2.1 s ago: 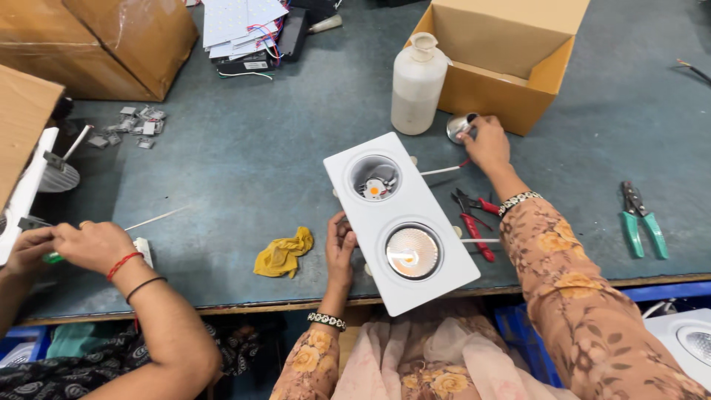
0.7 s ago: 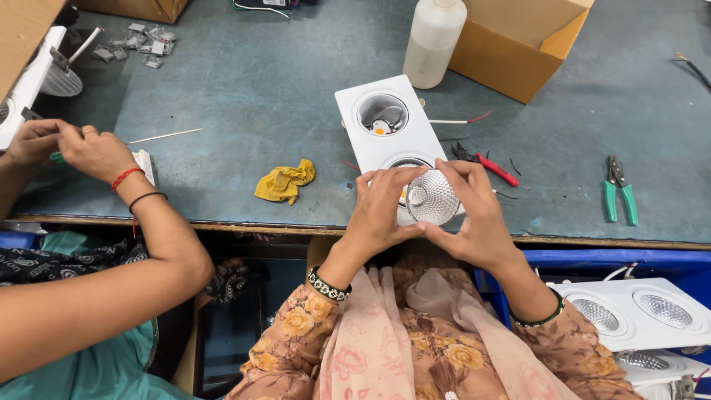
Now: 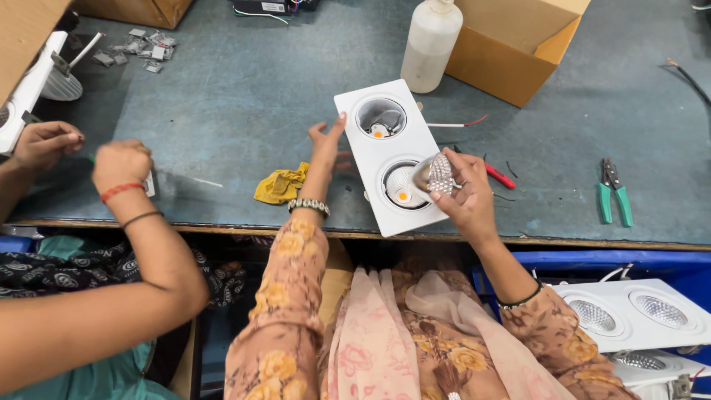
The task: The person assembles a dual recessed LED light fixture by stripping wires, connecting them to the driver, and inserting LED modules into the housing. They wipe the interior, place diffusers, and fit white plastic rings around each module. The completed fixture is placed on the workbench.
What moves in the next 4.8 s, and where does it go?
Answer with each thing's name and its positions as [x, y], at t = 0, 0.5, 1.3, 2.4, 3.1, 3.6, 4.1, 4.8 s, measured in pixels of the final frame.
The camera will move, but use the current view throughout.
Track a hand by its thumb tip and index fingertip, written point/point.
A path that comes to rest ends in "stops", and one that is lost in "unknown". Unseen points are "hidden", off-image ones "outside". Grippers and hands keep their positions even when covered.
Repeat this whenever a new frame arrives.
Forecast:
white dual LED light fixture: [393, 157] [398, 169] [386, 186] [377, 177] [389, 178] [401, 175] [408, 180] [397, 174]
silver faceted reflector cup: [437, 174] [441, 179] [360, 178] [355, 177] [356, 177] [358, 175] [359, 176] [364, 178]
left hand: [340, 119]/[328, 127] [331, 134]/[342, 133] [329, 203]/[335, 193] [344, 170]/[322, 140] [347, 172]/[333, 170] [337, 170]/[330, 167] [340, 165]/[332, 163] [339, 158]/[347, 157]
right hand: [432, 195]/[443, 153] [439, 201]/[447, 154] [364, 204]/[353, 178] [374, 204]/[360, 183] [379, 232]/[367, 195] [381, 217]/[376, 192] [376, 220]/[360, 168] [380, 196]/[382, 168]

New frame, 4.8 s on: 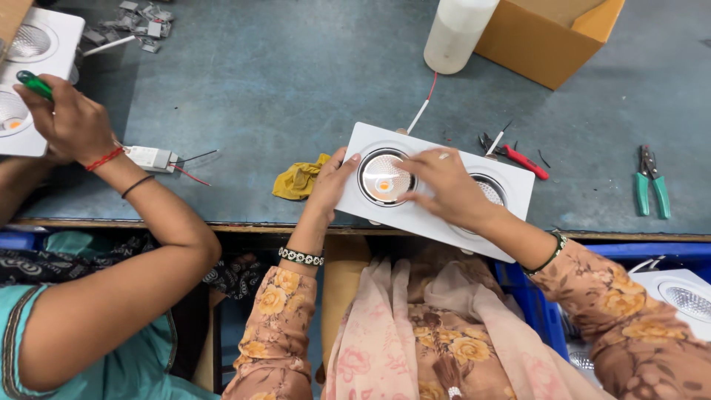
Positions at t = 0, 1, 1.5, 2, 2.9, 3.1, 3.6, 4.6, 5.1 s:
white dual LED light fixture: [434, 191] [426, 197] [422, 194] [412, 190] [402, 201] [400, 194] [399, 195] [429, 183] [431, 183]
silver faceted reflector cup: [386, 178] [378, 180] [375, 180] [369, 178] [364, 186] [364, 180] [367, 178] [389, 169] [388, 171]
open cardboard box of rings: [550, 36] [550, 36] [550, 36] [550, 36] [555, 14] [624, 56] [606, 109] [621, 114] [621, 114]
white plastic ring: hidden hidden hidden hidden hidden hidden [601, 155] [547, 170] [513, 171]
left hand: [357, 155]/[365, 151] [359, 165]/[360, 158] [355, 162]/[355, 154] [346, 168]/[341, 158] [343, 211]/[337, 192] [345, 208]/[340, 189] [344, 201]/[344, 188] [360, 201]/[346, 185] [412, 237]/[417, 226]
right hand: [404, 198]/[405, 167] [409, 214]/[383, 176] [430, 207]/[420, 200] [564, 175]/[566, 172] [565, 58]/[576, 52] [593, 112]/[595, 103] [610, 135]/[618, 116] [558, 157]/[547, 144] [523, 193]/[513, 130]

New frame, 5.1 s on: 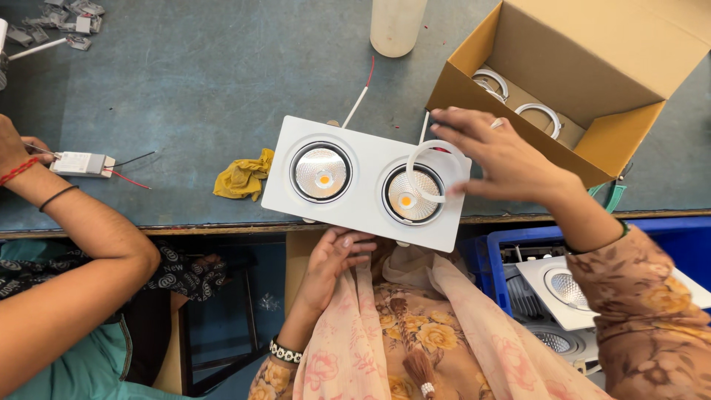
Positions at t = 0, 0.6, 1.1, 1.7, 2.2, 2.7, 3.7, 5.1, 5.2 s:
white dual LED light fixture: [366, 183] [365, 165] [364, 165] [361, 162] [359, 165] [360, 167] [357, 167] [364, 162] [363, 160]
silver faceted reflector cup: [320, 172] [328, 136] [325, 136] [322, 133] [321, 139] [322, 140] [319, 140] [327, 134] [326, 132]
white plastic ring: [435, 171] [405, 189] [411, 176] [404, 180] [399, 190] [398, 193] [394, 192] [403, 187] [403, 185]
left hand: [345, 239]/[355, 226] [337, 182]/[344, 176] [334, 179]/[341, 173] [331, 179]/[339, 169] [350, 200]/[341, 175] [350, 202]/[343, 177] [369, 213]/[336, 176] [349, 191]/[352, 178] [349, 192]/[352, 177]
right hand: [447, 192]/[432, 130] [419, 228]/[389, 157] [419, 218]/[389, 156] [420, 216]/[385, 161] [411, 226]/[381, 162] [415, 227]/[373, 169] [416, 225]/[372, 163] [386, 182]/[370, 110] [385, 165]/[376, 70]

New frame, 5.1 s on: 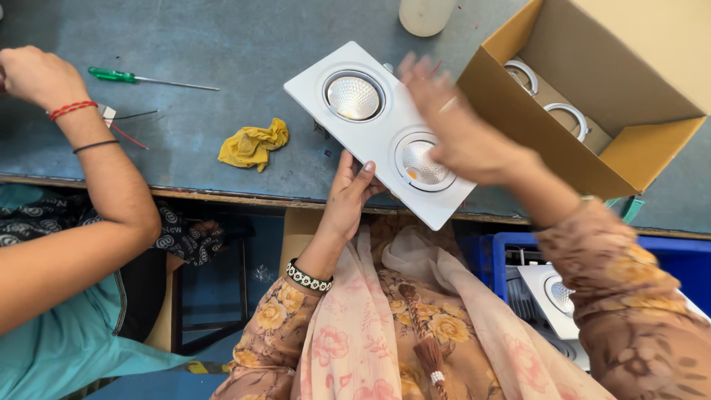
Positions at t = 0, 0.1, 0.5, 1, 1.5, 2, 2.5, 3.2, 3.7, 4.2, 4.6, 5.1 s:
white dual LED light fixture: [389, 131] [388, 129] [391, 128] [392, 122] [394, 126] [392, 126] [388, 126] [392, 116] stops
white plastic ring: [425, 162] [426, 160] [423, 159] [425, 159] [427, 160] [425, 159] [430, 159] [434, 140] [411, 162] [400, 168] [417, 163] [409, 164]
left hand: [369, 160]/[373, 148] [369, 162]/[372, 147] [370, 150]/[373, 138] [396, 160]/[378, 135] [389, 159]/[398, 165] [383, 159]/[395, 163] [385, 168]/[398, 168] [384, 156]/[399, 147] [376, 147]/[391, 143] [372, 147]/[380, 137] stops
right hand: [415, 152]/[407, 72] [423, 130]/[427, 22] [406, 153]/[401, 88] [401, 162]/[394, 105] [429, 101]/[421, 89] [428, 96]/[419, 85] [425, 93]/[415, 78] [405, 153]/[402, 77] [390, 181]/[398, 92] [381, 217]/[391, 125] [367, 206]/[385, 86] [373, 200]/[403, 83]

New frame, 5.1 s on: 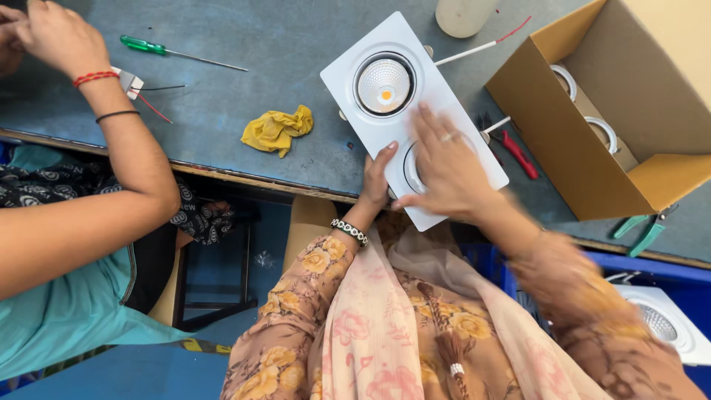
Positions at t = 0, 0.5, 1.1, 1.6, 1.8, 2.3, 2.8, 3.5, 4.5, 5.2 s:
white dual LED light fixture: [412, 120] [404, 129] [408, 134] [406, 140] [407, 150] [410, 160] [413, 165] [413, 166] [405, 163] [418, 156]
silver faceted reflector cup: [384, 86] [377, 93] [371, 104] [364, 111] [369, 116] [375, 118] [373, 121] [379, 124] [377, 117] [390, 108]
white plastic ring: [427, 168] [426, 171] [448, 158] [444, 169] [447, 177] [448, 187] [447, 193] [449, 194] [431, 198] [442, 190]
white plastic ring: hidden hidden [573, 123] [556, 100] [451, 122] [436, 108] [393, 137] [415, 125] [413, 129] [423, 127]
left hand: [391, 148]/[398, 136] [361, 136]/[373, 126] [376, 150]/[385, 157] [361, 155]/[374, 165] [363, 155]/[376, 165] [367, 155]/[379, 164] [374, 156]/[381, 166] [368, 152]/[375, 174] [328, 119]/[317, 103] [364, 122]/[356, 107]
right hand: [396, 200]/[435, 86] [591, 89]/[610, 56] [580, 147]/[581, 118] [574, 80]/[568, 83] [435, 102]/[434, 88] [429, 76]/[427, 72] [384, 121]/[373, 106] [426, 108]/[419, 89] [424, 102]/[415, 91] [420, 163]/[409, 97]

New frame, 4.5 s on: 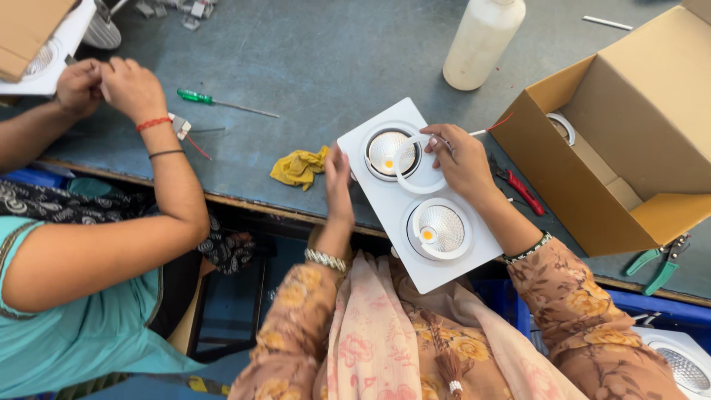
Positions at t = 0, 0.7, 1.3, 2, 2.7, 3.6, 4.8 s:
white dual LED light fixture: [417, 194] [428, 189] [431, 188] [431, 187] stops
silver faceted reflector cup: [391, 153] [403, 145] [406, 140] [407, 140] [408, 140] hidden [410, 142]
white plastic ring: [441, 228] [452, 221] [455, 220] [457, 219] [456, 219] [465, 215] [464, 215]
white plastic ring: [422, 163] [431, 162] [408, 130] [408, 137] [408, 137] [420, 126] [410, 142]
left hand: [346, 154]/[338, 141] [378, 157]/[372, 144] [381, 156]/[374, 145] [382, 155]/[375, 142] [381, 155]/[374, 142] [354, 153]/[380, 135] [375, 151]/[380, 142]
right hand: [431, 140]/[424, 131] [428, 194]/[418, 136] [415, 159]/[389, 112] [410, 165]/[389, 121] [404, 163]/[393, 123] [356, 154]/[356, 91] [399, 137]/[399, 87]

